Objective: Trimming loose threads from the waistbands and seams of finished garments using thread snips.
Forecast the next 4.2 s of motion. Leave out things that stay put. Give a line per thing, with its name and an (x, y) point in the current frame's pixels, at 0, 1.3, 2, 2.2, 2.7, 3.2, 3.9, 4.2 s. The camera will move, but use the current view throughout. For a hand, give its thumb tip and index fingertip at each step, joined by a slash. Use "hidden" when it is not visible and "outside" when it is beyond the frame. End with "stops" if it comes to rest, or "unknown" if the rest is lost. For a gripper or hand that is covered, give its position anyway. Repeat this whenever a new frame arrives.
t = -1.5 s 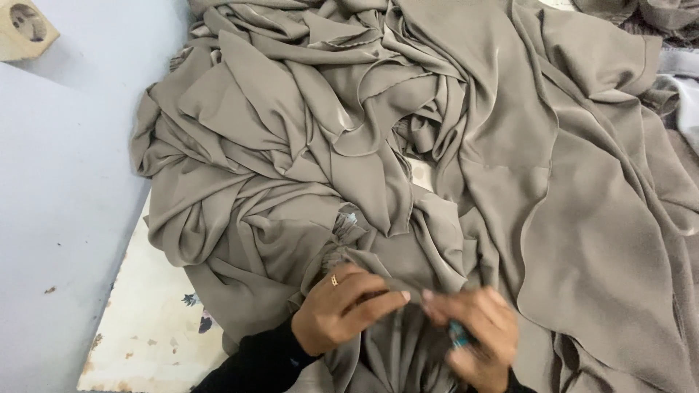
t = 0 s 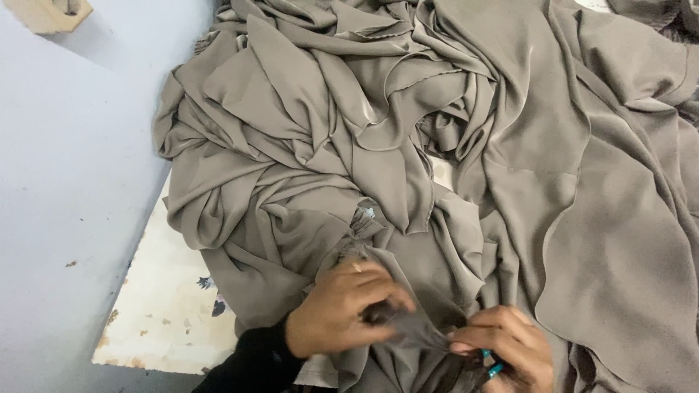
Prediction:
teal-handled thread snips: (489, 362) (430, 331) (465, 327) (493, 322) (476, 335) (459, 343) (435, 345) (415, 339)
taupe garment with elastic waistband: (399, 322) (383, 319) (393, 325) (394, 326) (398, 326) (394, 326) (391, 329) (388, 329)
left hand: (407, 332)/(409, 309) (354, 318)/(368, 336) (388, 290)/(392, 277) (408, 295)/(412, 301) (400, 281)/(397, 287) (402, 308)/(376, 282) (389, 319)/(379, 334) (390, 319)/(381, 334)
right hand: (462, 342)/(451, 342) (418, 336)/(433, 324) (441, 314)/(436, 318) (478, 311)/(476, 320) (432, 343)/(462, 308) (436, 343)/(449, 322) (422, 352)/(436, 326) (402, 345)/(433, 327)

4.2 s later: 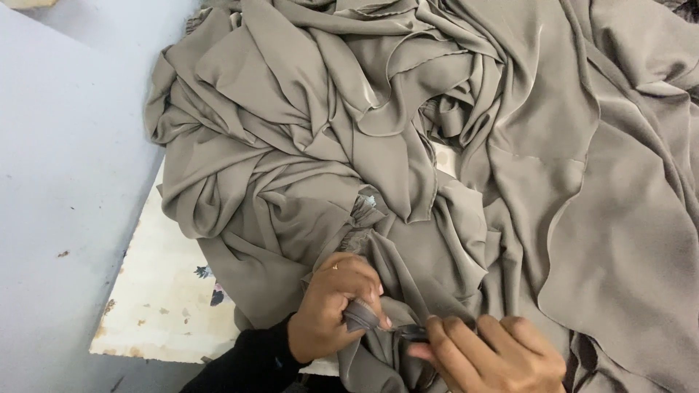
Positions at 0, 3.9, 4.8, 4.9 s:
teal-handled thread snips: (419, 333) hidden (434, 307) (444, 303)
taupe garment with elastic waistband: (391, 322) (413, 195) (365, 204) (375, 209)
left hand: (393, 312)/(384, 326) outside (335, 270)/(341, 265) (361, 306)/(381, 282)
right hand: (406, 339)/(438, 320) outside/(545, 369) (408, 327)/(431, 283) (442, 316)/(440, 280)

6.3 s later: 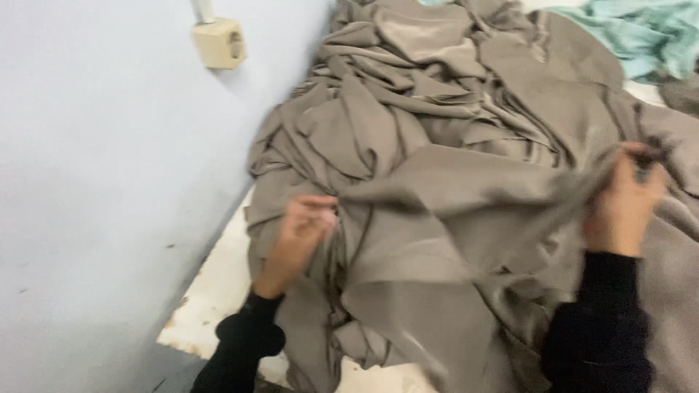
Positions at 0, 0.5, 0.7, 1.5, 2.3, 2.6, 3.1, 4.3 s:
teal-handled thread snips: (647, 156) (573, 371) (585, 341) (545, 246) (553, 278) (564, 288) (509, 289) (529, 287)
taupe garment with elastic waistband: (448, 251) (502, 284) (500, 297) (429, 293) (434, 289) (440, 289) (431, 282) (429, 282)
left hand: (325, 230)/(331, 218) (425, 375)/(434, 337) (389, 320)/(398, 302) (412, 222)/(415, 196) (471, 278)/(457, 286) (482, 315)/(482, 308) (456, 277)/(465, 245) (460, 295)/(444, 255)
right hand: (609, 157)/(618, 149) (559, 388)/(553, 345) (579, 353)/(579, 328) (519, 244)/(521, 260) (530, 264)/(526, 271) (542, 268)/(541, 272) (488, 282)/(501, 277) (493, 288)/(503, 293)

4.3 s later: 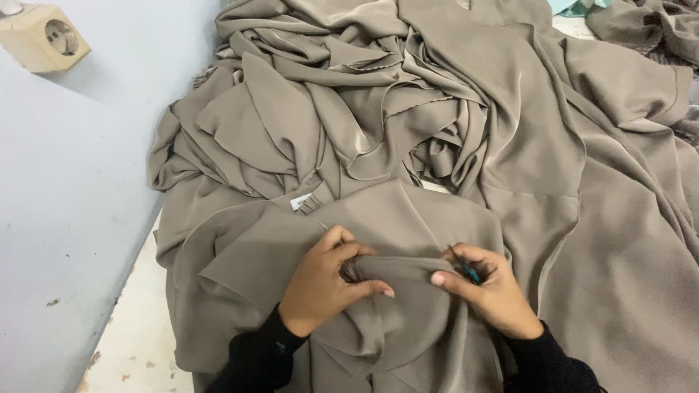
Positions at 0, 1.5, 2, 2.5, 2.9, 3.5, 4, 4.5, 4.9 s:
teal-handled thread snips: (467, 270) (426, 277) (453, 277) (432, 283) (440, 287) (442, 318) (411, 294) (420, 304) (421, 324)
left hand: (393, 296)/(374, 251) (398, 291)/(374, 280) (394, 279)/(359, 284) (398, 283)/(363, 290) (403, 289)/(381, 301) (377, 287)/(366, 310) (367, 280)/(360, 307) (369, 279)/(358, 306) (362, 298)/(351, 308)
right hand: (431, 277)/(444, 280) (430, 282)/(434, 268) (438, 278)/(437, 260) (419, 279)/(425, 276) (418, 295)/(428, 272) (437, 306)/(408, 296) (401, 301)/(420, 283) (400, 305)/(422, 277) (446, 290)/(434, 296)

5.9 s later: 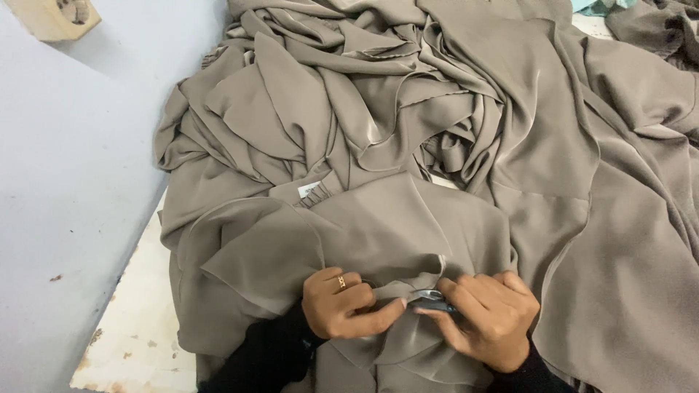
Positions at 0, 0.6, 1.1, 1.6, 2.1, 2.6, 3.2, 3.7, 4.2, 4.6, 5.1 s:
teal-handled thread snips: (435, 302) (439, 297) (468, 288) (460, 281) (462, 283) (457, 300) (430, 284) (444, 314) (453, 326) (458, 310) (425, 284)
left hand: (378, 291)/(405, 304) (376, 288)/(404, 303) (409, 291)/(370, 288) (409, 288)/(378, 272) (404, 287)/(380, 265) (409, 291)/(384, 264) (413, 296)/(387, 276) (410, 294)/(387, 265) (415, 293)/(376, 260) (423, 306)/(376, 278) (403, 283)/(356, 264)
right hand: (420, 303)/(442, 288) (417, 300)/(443, 290) (443, 287)/(448, 299) (443, 284)/(454, 268) (443, 282)/(452, 273) (434, 297)/(452, 282) (425, 291)/(440, 277) (425, 300)/(435, 288) (443, 305)/(431, 293) (446, 300)/(432, 297) (422, 286)/(426, 275)

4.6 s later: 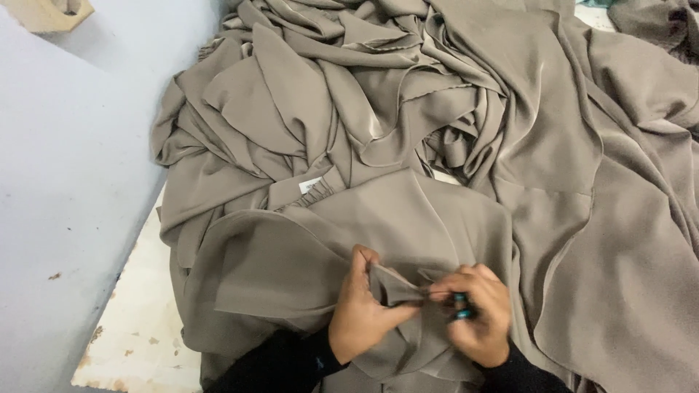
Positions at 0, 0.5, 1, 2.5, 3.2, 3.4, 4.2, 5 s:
teal-handled thread snips: (461, 306) (428, 280) (418, 285) (404, 281) (460, 275) (453, 273) (413, 273) (408, 273)
left hand: (426, 302)/(378, 274) (406, 278)/(358, 260) (409, 287)/(363, 271) (416, 288)/(370, 276) (417, 281)/(374, 276) (416, 282)/(378, 274) (419, 286)/(378, 283) (418, 287)/(383, 284)
right hand: (449, 296)/(435, 293) (425, 282)/(429, 271) (419, 288)/(422, 273) (417, 284)/(417, 275) (450, 276)/(447, 258) (441, 272)/(449, 261) (423, 280)/(425, 265) (420, 285)/(422, 267)

